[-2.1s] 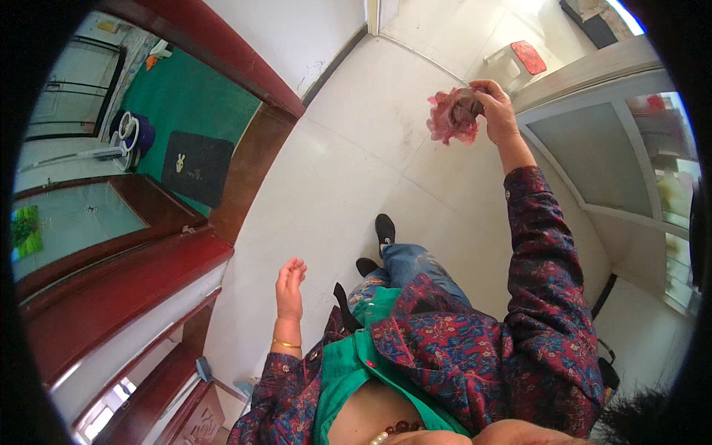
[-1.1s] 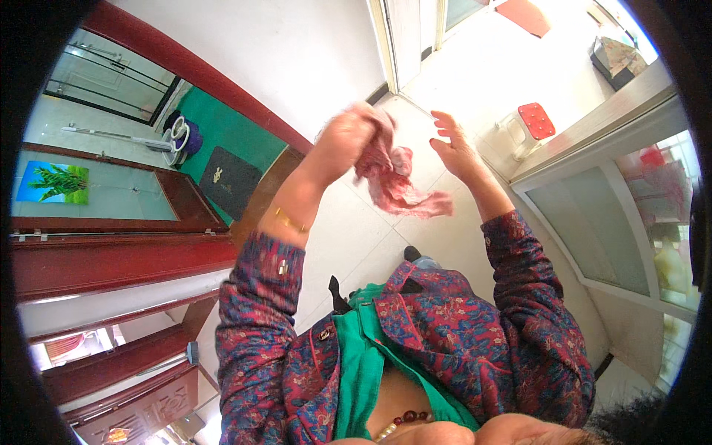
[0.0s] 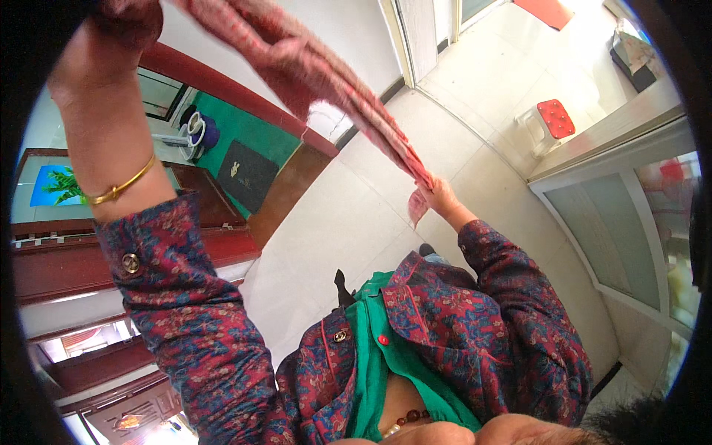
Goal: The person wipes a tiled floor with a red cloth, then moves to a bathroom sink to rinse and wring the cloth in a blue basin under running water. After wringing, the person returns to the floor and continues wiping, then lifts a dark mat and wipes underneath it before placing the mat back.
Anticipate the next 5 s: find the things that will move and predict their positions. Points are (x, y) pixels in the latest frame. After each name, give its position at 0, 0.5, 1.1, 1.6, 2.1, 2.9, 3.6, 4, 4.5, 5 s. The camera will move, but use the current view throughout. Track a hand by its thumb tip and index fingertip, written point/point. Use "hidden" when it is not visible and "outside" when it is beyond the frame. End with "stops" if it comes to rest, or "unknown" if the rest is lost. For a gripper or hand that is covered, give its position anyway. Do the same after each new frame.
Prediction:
red cloth: (317, 80) (346, 85) (383, 93) (372, 111) (362, 118) (422, 166) (450, 146) (453, 149) (419, 176) (347, 176)
right hand: (417, 183)/(415, 178) (465, 202)/(468, 207) (468, 182)/(470, 162) (455, 167)/(455, 130) (438, 116)/(432, 113) (442, 155)/(430, 144) (493, 89)/(485, 75) (469, 136)/(465, 132) (443, 142)/(444, 141) (356, 131)/(355, 128)

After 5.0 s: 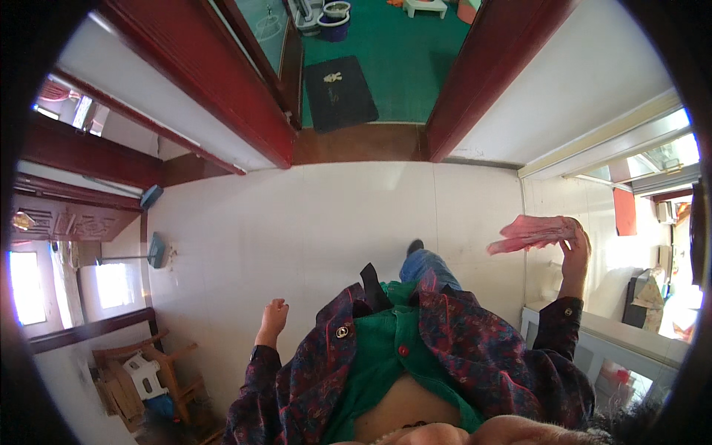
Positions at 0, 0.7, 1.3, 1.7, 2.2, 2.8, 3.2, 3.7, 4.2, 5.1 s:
red cloth: (532, 233) (435, 78) (398, 0) outside outside outside outside outside outside (543, 57)
left hand: (287, 305)/(283, 299) (287, 218)/(284, 217) (293, 58)/(294, 58) (349, 7)/(353, 7) outside outside outside outside outside/(518, 3) (543, 50)/(539, 52)
right hand: (577, 229)/(573, 223) (453, 76)/(445, 77) outside outside outside outside outside outside outside (530, 53)/(537, 61)

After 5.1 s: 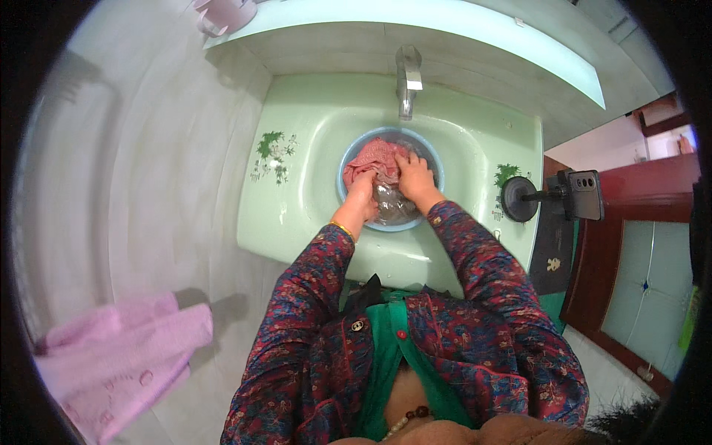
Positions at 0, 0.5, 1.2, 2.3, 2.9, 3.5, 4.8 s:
red cloth: (376, 162) (366, 164) (383, 167) (379, 178) (376, 175) hidden (375, 175)
left hand: (376, 171)/(382, 174) (375, 161)/(386, 164) (368, 159)/(373, 155) (366, 159)/(379, 160) (369, 169)/(381, 168) (369, 161)/(379, 163) (364, 156)/(376, 158)
right hand: (404, 175)/(399, 157) (373, 175)/(375, 169) (405, 160)/(412, 156) (394, 165)/(397, 165) (386, 180)/(380, 168) (373, 160)/(377, 164) (387, 161)/(389, 161)

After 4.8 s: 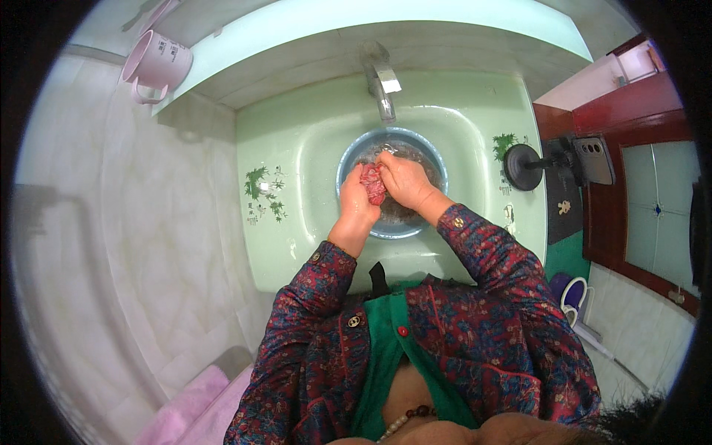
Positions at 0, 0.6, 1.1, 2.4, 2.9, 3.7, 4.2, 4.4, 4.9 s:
red cloth: (373, 184) (389, 184) (382, 182) (361, 186) (384, 187) (385, 180) (376, 185) (363, 191) (368, 190)
left hand: (355, 166)/(367, 165) (378, 177)/(365, 169) (388, 192)/(371, 174) (349, 190)/(341, 189) (337, 184)/(331, 189) (325, 163)/(334, 159) (369, 185)/(381, 183) (355, 174)/(373, 172) (366, 176)/(381, 169)
right hand: (382, 168)/(383, 166) (403, 166)/(397, 168) (399, 173)/(395, 172) (440, 164)/(434, 165) (415, 183)/(409, 185) (422, 166)/(415, 141) (390, 192)/(386, 183) (366, 212)/(373, 211) (369, 182)/(376, 184)

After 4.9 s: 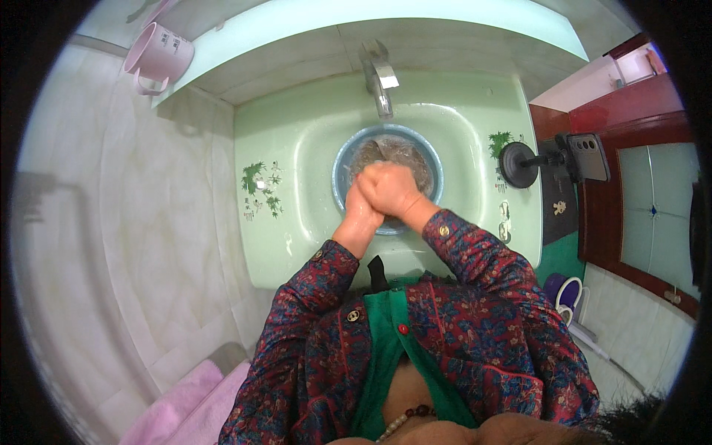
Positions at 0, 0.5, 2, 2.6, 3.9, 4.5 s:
red cloth: (365, 186) (369, 186) (368, 186) (352, 178) (382, 174) hidden
left hand: (363, 172)/(378, 165) (360, 174)/(374, 172) (357, 172)/(373, 172) (362, 172)/(377, 165) (366, 159)/(377, 153) (364, 155)/(380, 158)
right hand: (365, 177)/(372, 180) (391, 195)/(386, 180) (376, 189)/(377, 182) (359, 179)/(365, 176) (384, 148)/(381, 134) (363, 191)/(369, 185)

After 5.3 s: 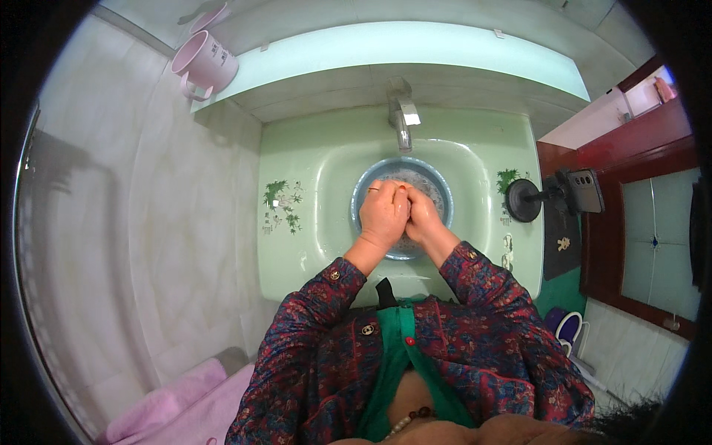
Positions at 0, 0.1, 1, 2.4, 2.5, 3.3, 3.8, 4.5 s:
red cloth: hidden hidden (446, 226) (397, 268) (399, 267) (407, 251) stops
blue plastic basin: (402, 207) (402, 207) (402, 207) (333, 233) (329, 234) (331, 234) (336, 231) (335, 229)
left hand: (402, 190)/(401, 192) (408, 194)/(406, 196) (364, 216)/(344, 196) (282, 247)/(280, 226) (282, 246)/(280, 225) (285, 245)/(283, 225) (288, 242)/(285, 220) (288, 238)/(285, 218)
right hand: (402, 187)/(388, 182) (404, 188)/(388, 183) (454, 205)/(453, 192) (394, 244)/(385, 234) (396, 243)/(387, 234) (404, 229)/(403, 210) stops

